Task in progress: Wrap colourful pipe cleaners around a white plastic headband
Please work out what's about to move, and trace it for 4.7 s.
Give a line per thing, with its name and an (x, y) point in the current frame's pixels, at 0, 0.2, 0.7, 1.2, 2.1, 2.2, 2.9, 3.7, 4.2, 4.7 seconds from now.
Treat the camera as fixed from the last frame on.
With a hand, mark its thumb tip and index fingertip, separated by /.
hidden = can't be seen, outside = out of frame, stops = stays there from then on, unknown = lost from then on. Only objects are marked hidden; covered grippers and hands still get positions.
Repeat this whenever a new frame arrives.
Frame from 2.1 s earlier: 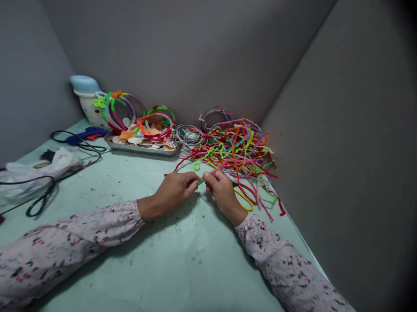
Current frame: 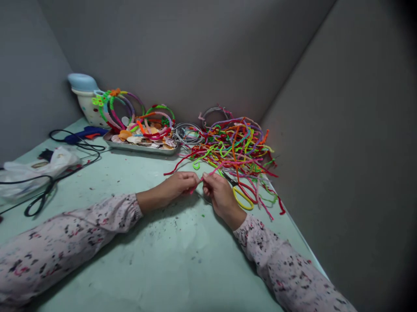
pink pipe cleaner: (208, 175) (210, 174) (212, 175) (223, 173) (221, 169) (222, 167) (204, 183) (200, 185) (201, 186) (198, 190)
left hand: (198, 184)/(194, 189) (195, 185)/(191, 189) (196, 187)/(192, 192) (200, 194)/(193, 198) (198, 195)/(191, 200) (204, 194)/(195, 204) (205, 188)/(203, 189) (205, 186)/(201, 190) (206, 188)/(206, 190) (207, 185)/(206, 191)
right hand: (204, 173)/(206, 184) (203, 173)/(206, 184) (214, 166)/(212, 169) (234, 154)/(227, 162) (224, 159)/(223, 167) (222, 162)/(220, 168) (210, 170)/(209, 174) (210, 171)/(207, 171) (216, 164)/(213, 171) (213, 166)/(210, 174)

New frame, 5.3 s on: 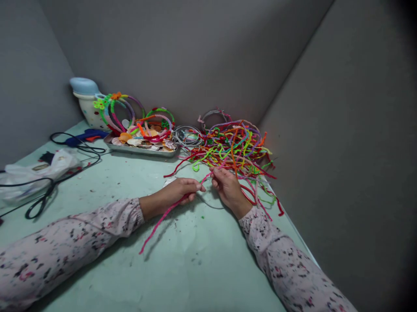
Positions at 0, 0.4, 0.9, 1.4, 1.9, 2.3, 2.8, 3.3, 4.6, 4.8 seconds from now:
right hand: (215, 169)/(212, 170) (215, 167)/(217, 177) (210, 173)/(206, 172) (211, 170)/(214, 182) (215, 168)/(213, 170) (225, 164)/(223, 167) (227, 163)/(227, 170) (226, 164)/(225, 169) (229, 165)/(230, 169) (229, 164)/(229, 169)

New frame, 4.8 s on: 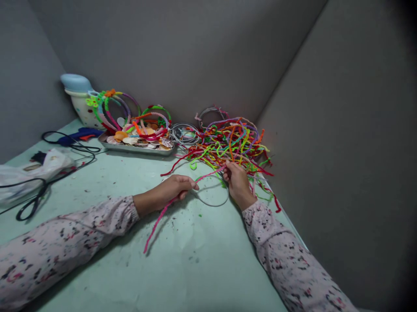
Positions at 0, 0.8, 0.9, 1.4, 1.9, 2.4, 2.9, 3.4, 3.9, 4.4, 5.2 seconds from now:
pink pipe cleaner: (190, 185) (167, 206) (167, 206) (167, 206) (166, 209) (165, 210) (165, 209) (165, 210) (184, 196) (189, 192) (196, 187)
right hand: (226, 161)/(226, 166) (216, 165)/(216, 171) (216, 165)/(216, 171) (213, 167)/(215, 174) (214, 162)/(217, 170) (215, 166)/(213, 164) (213, 166)/(214, 167) (210, 167)/(207, 165) (218, 162)/(219, 166) (222, 161)/(222, 164) (230, 159)/(230, 162)

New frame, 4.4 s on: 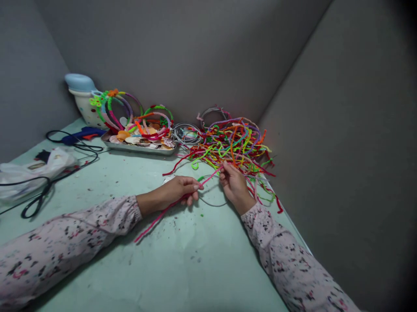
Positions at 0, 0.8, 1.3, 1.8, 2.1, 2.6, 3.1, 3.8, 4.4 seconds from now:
pink pipe cleaner: (190, 192) (197, 187) (199, 186) (203, 183) (206, 182) (214, 178) (220, 176) (225, 173) (229, 173)
left hand: (204, 187)/(200, 192) (203, 187)/(200, 191) (203, 187)/(199, 192) (203, 187)/(199, 193) (205, 189)/(199, 193) (202, 189)/(199, 196) (201, 189)/(197, 196) (201, 193)/(197, 197) (200, 196)/(198, 199)
right hand: (223, 162)/(224, 164) (231, 159)/(231, 162) (220, 163)/(218, 167) (221, 163)/(221, 170) (226, 161)/(227, 166) (239, 156)/(239, 161) (247, 155)/(245, 160) (251, 155)/(251, 158) (255, 153)/(254, 157)

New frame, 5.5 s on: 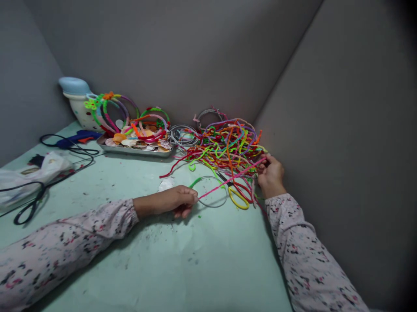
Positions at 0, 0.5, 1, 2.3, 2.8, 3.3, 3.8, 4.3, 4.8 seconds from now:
pink pipe cleaner: (231, 179) (232, 179) (217, 156) (243, 150) (285, 165) (289, 171) (288, 191) (260, 222) (237, 226)
left hand: (198, 202)/(190, 207) (198, 199)/(189, 206) (200, 185)/(194, 196) (196, 176)/(196, 177) (198, 173)/(198, 175) (197, 171)/(197, 173) (199, 169)/(196, 179) (200, 172)/(198, 178) (200, 173)/(200, 176)

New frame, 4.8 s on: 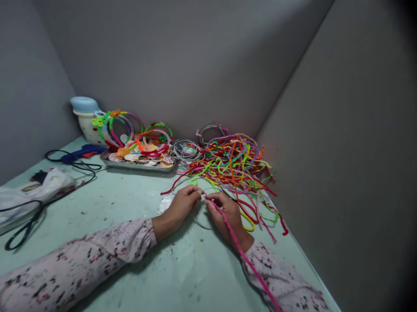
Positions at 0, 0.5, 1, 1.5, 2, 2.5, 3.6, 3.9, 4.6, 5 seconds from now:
pink pipe cleaner: (244, 257) (240, 257) (238, 256) (237, 253) (229, 254) (233, 257) (233, 256) (234, 257) (240, 257) (247, 257)

